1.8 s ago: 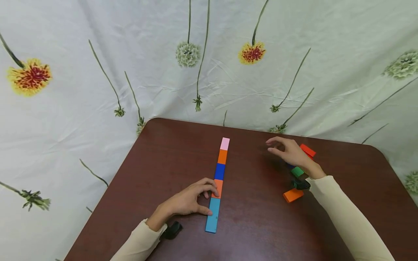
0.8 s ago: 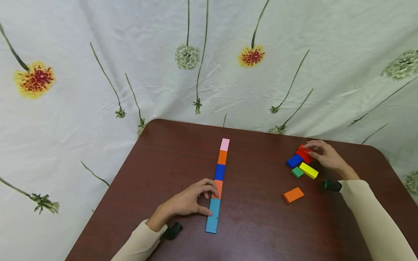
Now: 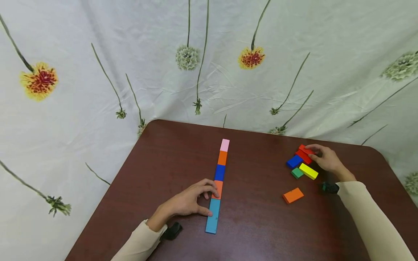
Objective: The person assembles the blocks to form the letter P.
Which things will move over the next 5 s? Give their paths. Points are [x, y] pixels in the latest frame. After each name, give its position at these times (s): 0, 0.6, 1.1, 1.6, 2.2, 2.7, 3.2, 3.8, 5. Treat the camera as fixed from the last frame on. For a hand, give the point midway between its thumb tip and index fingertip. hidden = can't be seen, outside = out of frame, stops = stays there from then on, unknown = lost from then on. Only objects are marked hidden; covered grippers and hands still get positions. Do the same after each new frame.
red block: [306, 150] [304, 144] [283, 145] [261, 144] [244, 146] [240, 146] stops
right hand: [298, 151] [295, 145] [276, 145] [253, 145] [237, 147] [233, 146] stops

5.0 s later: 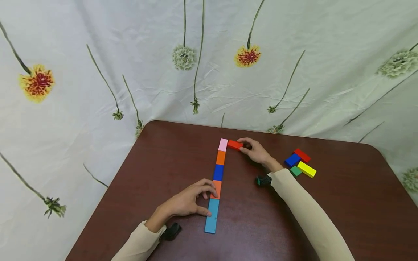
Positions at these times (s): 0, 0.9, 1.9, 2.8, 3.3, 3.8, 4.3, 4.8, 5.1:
red block: [302, 155] hidden [300, 155] [298, 148] [281, 146] [263, 150] [251, 152] [249, 150] [247, 150]
right hand: [231, 145] [265, 143] [291, 154] [289, 148] [273, 146] [254, 150] [242, 152] [239, 150] [236, 148]

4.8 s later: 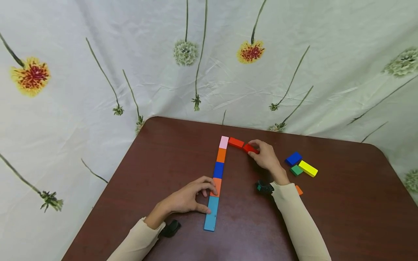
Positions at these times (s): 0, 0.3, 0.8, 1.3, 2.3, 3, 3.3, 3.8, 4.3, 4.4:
dark blue block: [293, 159] [293, 159] [293, 159] [293, 159] hidden [293, 158] [294, 158] [289, 155] [273, 160] [270, 161]
right hand: [240, 148] [236, 146] [234, 144] [241, 146] [263, 147] [284, 157] [284, 157] [279, 156] [263, 161] [261, 161]

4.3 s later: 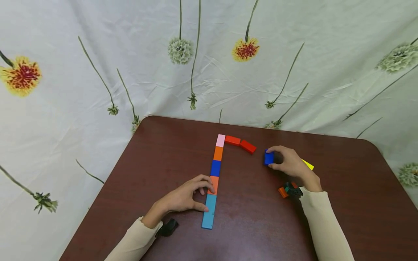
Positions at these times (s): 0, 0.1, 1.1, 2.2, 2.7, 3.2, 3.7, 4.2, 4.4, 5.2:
dark blue block: [269, 158] [267, 159] [259, 160] stops
yellow block: [309, 165] [309, 165] [309, 165] [309, 165] [304, 164] [304, 163] [291, 161] [265, 168] [258, 172] [255, 175]
right hand: [260, 159] [257, 159] [251, 161] [273, 159] [289, 164] [291, 163] [277, 161] [252, 169] [246, 173] [253, 175]

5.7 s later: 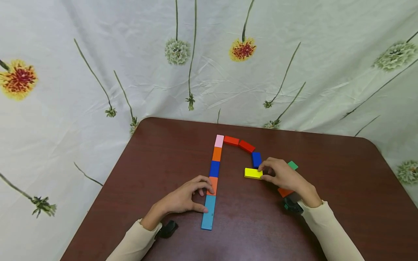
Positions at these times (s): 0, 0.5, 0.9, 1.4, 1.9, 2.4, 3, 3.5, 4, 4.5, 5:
orange block: [285, 192] [285, 192] [285, 192] [285, 192] [288, 190] [288, 189] [284, 188] [273, 177] [253, 170] [237, 167] [234, 167]
right hand: [252, 175] [252, 174] [253, 173] [262, 179] [278, 188] [279, 188] [275, 189] [265, 178] [244, 171] [228, 168] [225, 168]

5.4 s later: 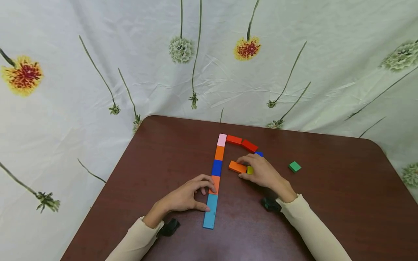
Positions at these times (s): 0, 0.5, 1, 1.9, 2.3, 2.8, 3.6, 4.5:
small green block: [295, 167] [295, 167] [295, 167] [295, 167] [295, 167] [295, 167] [294, 166] [288, 157]
right hand: [229, 169] [232, 170] [234, 173] [239, 171] [253, 163] [276, 161] [283, 165] [276, 158]

